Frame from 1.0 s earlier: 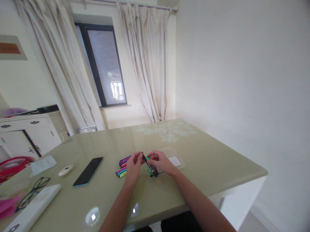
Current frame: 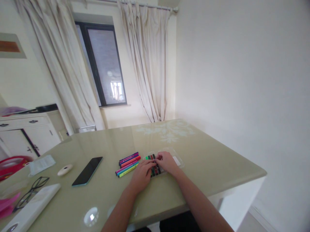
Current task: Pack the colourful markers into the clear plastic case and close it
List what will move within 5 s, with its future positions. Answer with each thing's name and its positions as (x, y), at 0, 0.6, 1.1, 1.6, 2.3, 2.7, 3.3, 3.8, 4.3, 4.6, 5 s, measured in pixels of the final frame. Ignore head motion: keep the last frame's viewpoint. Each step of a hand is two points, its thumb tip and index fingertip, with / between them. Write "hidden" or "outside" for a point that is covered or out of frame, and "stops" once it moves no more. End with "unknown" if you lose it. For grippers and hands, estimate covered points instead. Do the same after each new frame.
yellow marker: (128, 171) (121, 173) (140, 164) (151, 161) (158, 164) stops
light blue marker: (127, 169) (127, 169) (127, 169) (127, 169) (127, 169) (127, 169) (119, 175) (145, 163) (155, 158) (161, 162) (160, 162)
left hand: (150, 168)/(157, 164) (139, 163)/(139, 163) (139, 153)/(139, 151) (145, 155)/(144, 151) (155, 169)/(159, 163) (155, 169)/(160, 165) (137, 164)/(137, 163) (140, 153)/(140, 150) (149, 158)/(148, 152) (157, 170)/(160, 165) (159, 172)/(164, 165)
right hand: (156, 160)/(156, 162) (156, 158)/(155, 159) (155, 155)/(155, 156) (151, 158)/(152, 158) (158, 158)/(157, 159) (158, 159)/(157, 160) (158, 157)/(158, 158) (155, 154)/(155, 156) (153, 155)/(153, 155) (160, 157)/(160, 156) (161, 159)/(159, 159)

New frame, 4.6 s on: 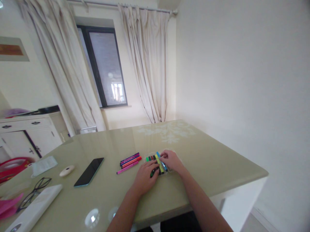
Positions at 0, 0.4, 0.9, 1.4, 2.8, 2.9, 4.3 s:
pink marker: (127, 168) (127, 168) (127, 168) (118, 178) (164, 159) (163, 161) (164, 163)
left hand: (158, 170)/(161, 166) (161, 173)/(165, 166) (155, 166)/(158, 165) (135, 164)/(135, 163) (158, 170)/(159, 163) (158, 170)/(159, 163) (129, 164)/(131, 163)
right hand: (161, 158)/(161, 157) (162, 160)/(160, 159) (165, 153)/(163, 154) (169, 155)/(167, 153) (161, 157)/(161, 158) (161, 158)/(161, 159) (159, 156)/(158, 158)

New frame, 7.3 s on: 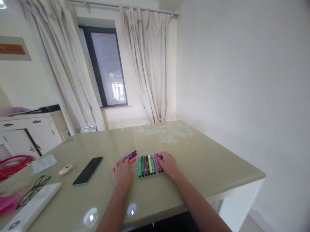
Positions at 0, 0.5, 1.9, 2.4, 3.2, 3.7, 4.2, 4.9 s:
orange marker: (133, 160) (148, 157) (161, 162) stops
dark blue marker: (128, 160) (128, 160) (128, 160) (133, 162) (151, 157) (151, 156) (152, 158) (165, 160)
left hand: (129, 164)/(129, 162) (143, 159)/(146, 158) (159, 172)/(162, 166) (127, 165)/(127, 163) (151, 163)/(151, 158) (151, 163)/(152, 156) (151, 164)/(152, 155) (160, 177)/(167, 169)
right hand: (159, 157)/(158, 160) (152, 157)/(151, 160) (161, 158)/(161, 160) (160, 156)/(160, 158) (152, 157)/(151, 157) (153, 156)/(152, 156) (153, 156)/(153, 155) (162, 156)/(161, 157)

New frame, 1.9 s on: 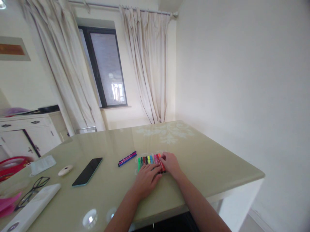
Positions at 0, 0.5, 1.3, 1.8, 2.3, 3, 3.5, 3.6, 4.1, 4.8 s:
dark blue marker: (128, 160) (133, 162) (152, 157) (152, 157) (153, 158) (165, 160) (164, 161) stops
left hand: (159, 172)/(162, 166) (127, 165)/(127, 164) (151, 163)/(152, 158) (151, 163)/(152, 157) (151, 164)/(152, 155) (161, 177)/(167, 169) (162, 178)/(169, 169) (162, 178)/(169, 169) (135, 163)/(139, 156) (126, 161)/(126, 163)
right hand: (161, 158)/(161, 160) (160, 156)/(160, 159) (152, 157)/(151, 157) (153, 156)/(152, 156) (153, 156)/(153, 155) (162, 156)/(161, 157) (163, 157)/(163, 158) (164, 157)/(164, 158) (165, 155)/(164, 157) (162, 155)/(161, 156)

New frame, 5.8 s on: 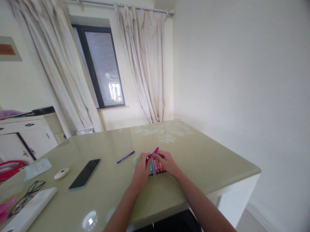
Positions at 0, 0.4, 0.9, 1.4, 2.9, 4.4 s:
magenta marker: (154, 154) (158, 150) (166, 159) stops
purple marker: (126, 157) (126, 157) (126, 157) (126, 157) (167, 153) (168, 161)
left hand: (150, 158)/(152, 156) (158, 154)/(156, 152) (167, 173)/(167, 166) (167, 173)/(169, 168) (166, 172)/(167, 161) (166, 174)/(170, 166)
right hand: (154, 153)/(153, 158) (159, 148)/(156, 150) (164, 154)/(164, 154) (165, 157)/(165, 159) (165, 148)/(164, 151) (168, 157)/(168, 158)

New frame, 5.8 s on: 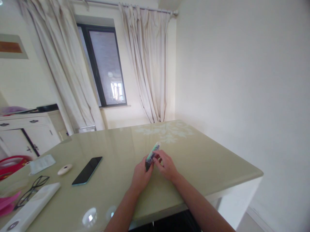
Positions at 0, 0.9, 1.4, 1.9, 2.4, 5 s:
clear plastic marker case: (152, 157) (152, 155) (153, 156) (151, 157) (151, 158) (191, 144)
right hand: (155, 159)/(152, 152) (151, 161)/(146, 155) (151, 160)/(148, 154) (155, 155)/(155, 147) (155, 156)/(156, 147) (187, 150)/(185, 144)

